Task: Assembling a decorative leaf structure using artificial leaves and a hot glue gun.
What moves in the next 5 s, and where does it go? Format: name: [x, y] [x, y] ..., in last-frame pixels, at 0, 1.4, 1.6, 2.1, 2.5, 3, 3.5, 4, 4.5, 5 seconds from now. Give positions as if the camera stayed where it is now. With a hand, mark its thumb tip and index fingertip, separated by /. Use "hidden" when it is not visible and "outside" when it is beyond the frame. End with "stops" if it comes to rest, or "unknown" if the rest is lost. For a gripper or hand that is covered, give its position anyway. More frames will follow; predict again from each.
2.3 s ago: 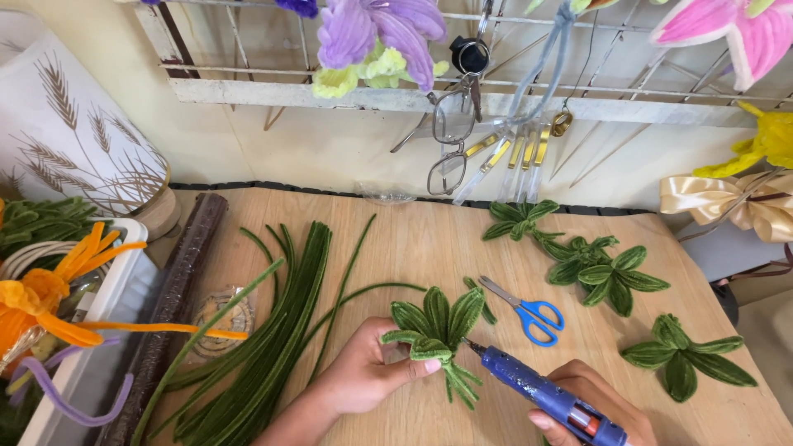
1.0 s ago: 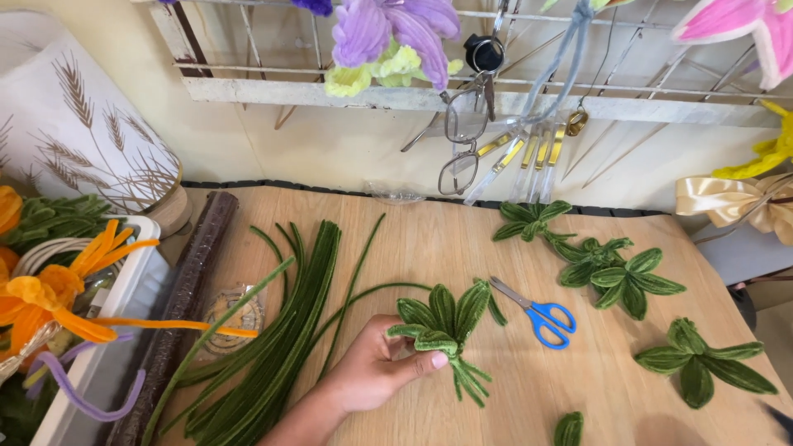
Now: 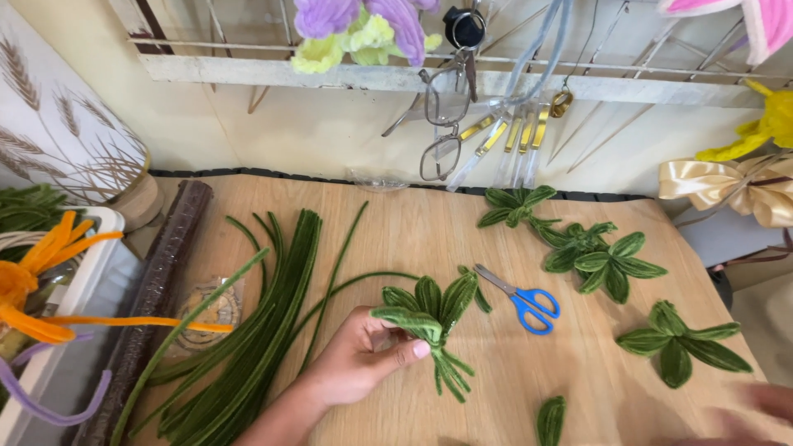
green pipe-cleaner leaf cluster: [428, 321] [454, 355] [453, 346] [442, 341] [443, 341] [446, 341] [465, 346] [444, 361] stops
left hand: [431, 350]/[434, 348] [452, 378]/[456, 385] [447, 370]/[455, 376] [445, 371]/[456, 363] [450, 366]/[457, 376] [451, 362]/[458, 361] [417, 373]/[446, 318] [421, 336]/[448, 294] [432, 349]/[449, 297] [444, 356]/[454, 301]
right hand: [669, 424]/[667, 372] [480, 371]/[488, 358] [472, 378]/[492, 355] [450, 382]/[456, 363] [459, 374]/[458, 360] [465, 370]/[469, 349] [485, 373]/[493, 360] [456, 386]/[464, 378] [450, 387]/[461, 383] [452, 386]/[458, 381]

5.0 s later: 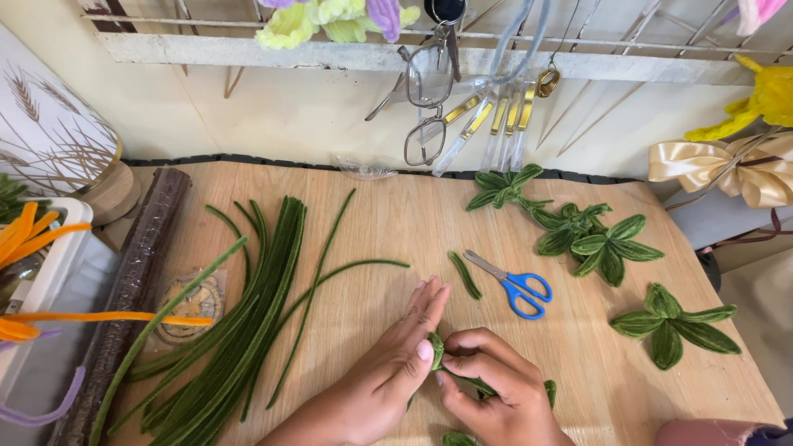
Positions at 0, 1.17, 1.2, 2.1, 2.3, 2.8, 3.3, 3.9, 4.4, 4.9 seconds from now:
green pipe-cleaner leaf cluster: [434, 353] [455, 338] [458, 336] [445, 346] [448, 336] [447, 326] [444, 337] [440, 347] [441, 342] [440, 351]
left hand: [430, 345]/[443, 288] [410, 356]/[421, 322] [394, 344]/[412, 315] [443, 347]/[453, 348] [436, 346]/[457, 352] [445, 346]/[458, 348] [444, 347]/[446, 354] [443, 352]/[455, 340] [448, 358]/[443, 346] [427, 346]/[438, 324]
right hand: [440, 374]/[446, 369] [474, 360]/[484, 355] [482, 359]/[492, 352] [470, 355]/[462, 348] [472, 356]/[468, 350] [468, 358]/[469, 344] [459, 361]/[461, 340] [461, 354]/[456, 344] [461, 356]/[460, 345] [477, 343]/[464, 333]

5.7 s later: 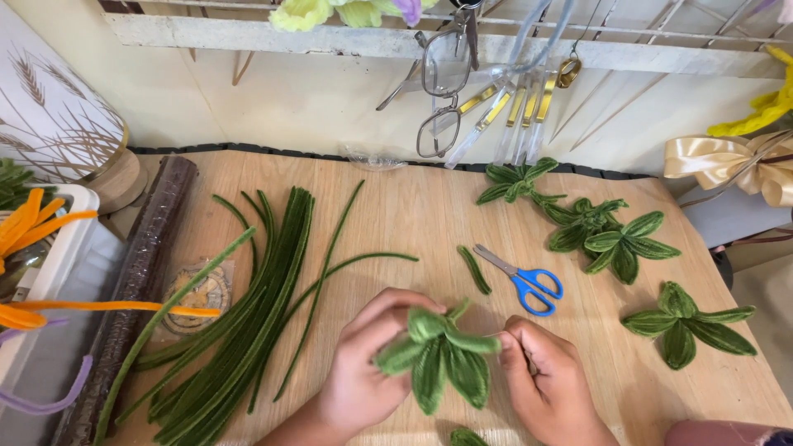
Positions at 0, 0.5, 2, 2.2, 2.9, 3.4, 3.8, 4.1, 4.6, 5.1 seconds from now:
green pipe-cleaner leaf cluster: [440, 351] [430, 320] [442, 340] [443, 340] [436, 334] [452, 380] [454, 404] [456, 377] [449, 374] [443, 375]
left hand: [444, 348]/[443, 322] [438, 344]/[432, 331] [453, 373]/[447, 357] [455, 373]/[450, 352] [450, 353]/[445, 341] [429, 371]/[459, 348] [449, 391]/[472, 355] [474, 388]/[473, 363] [474, 384]/[471, 347] [462, 374]/[457, 329]
right hand: [503, 337]/[508, 364] [602, 307]/[588, 336] [466, 367]/[468, 365] [469, 368]/[468, 366] [470, 361]/[469, 344] [452, 426]/[465, 338] [444, 415]/[456, 332] [544, 435]/[516, 309] [483, 371]/[465, 351] [474, 359]/[454, 345]

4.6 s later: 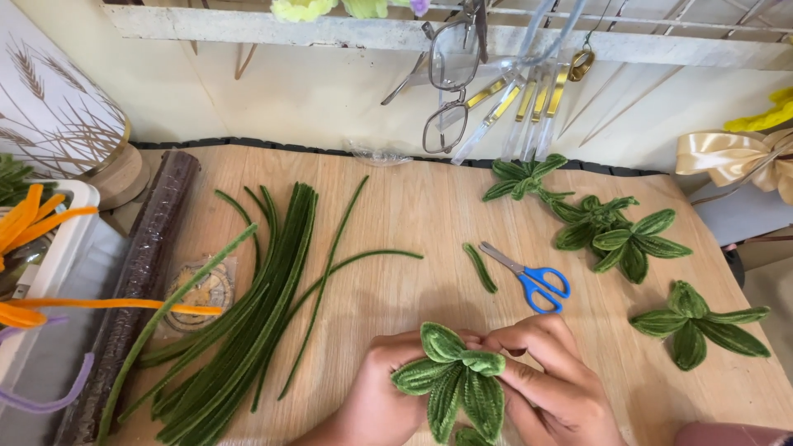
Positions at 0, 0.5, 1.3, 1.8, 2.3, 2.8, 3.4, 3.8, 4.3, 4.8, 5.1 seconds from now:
green pipe-cleaner leaf cluster: [455, 375] [449, 376] [475, 336] [462, 339] [458, 335] [460, 332] stops
left hand: [480, 386]/[477, 348] [467, 376]/[463, 329] [466, 382]/[460, 346] [465, 358]/[460, 351] [454, 339]/[440, 362] [456, 344]/[444, 356] [457, 343]/[445, 354] [457, 343]/[454, 349] [459, 342]/[454, 354] [454, 338]/[448, 356] [456, 339]/[455, 353]
right hand: [491, 373]/[471, 352] [481, 361]/[461, 346] [493, 357]/[495, 340] [475, 363]/[477, 339] [468, 364]/[469, 347] [473, 364]/[472, 351] [474, 363]/[472, 352] [475, 362]/[474, 352] [478, 359]/[474, 349] [469, 363]/[471, 341] [469, 360]/[472, 344]

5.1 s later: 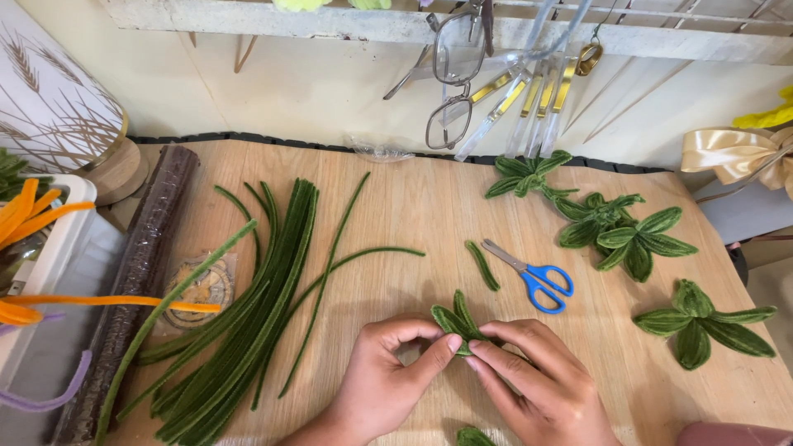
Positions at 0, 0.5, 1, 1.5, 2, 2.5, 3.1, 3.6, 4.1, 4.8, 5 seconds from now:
green pipe-cleaner leaf cluster: [460, 328] [459, 330] [459, 332] [459, 340] [463, 343] [463, 342] [463, 344] [465, 345] [475, 339] [483, 343] [495, 343]
left hand: [459, 339]/[458, 353] [460, 339]/[460, 356] [460, 339]/[453, 363] [459, 339]/[452, 368] [440, 333]/[451, 352] [455, 343]/[468, 344] [457, 348]/[472, 346] [452, 338]/[470, 339] [460, 344]/[467, 342] [428, 313]/[441, 325] [461, 358]/[471, 330]
right hand: [472, 361]/[475, 345] [476, 363]/[475, 348] [479, 365]/[474, 350] [479, 363]/[475, 349] [481, 359]/[480, 350] [483, 355]/[480, 346] [488, 356]/[483, 348] [490, 346]/[485, 342] [491, 339]/[490, 339] [510, 341]/[506, 347] [530, 356]/[522, 329]

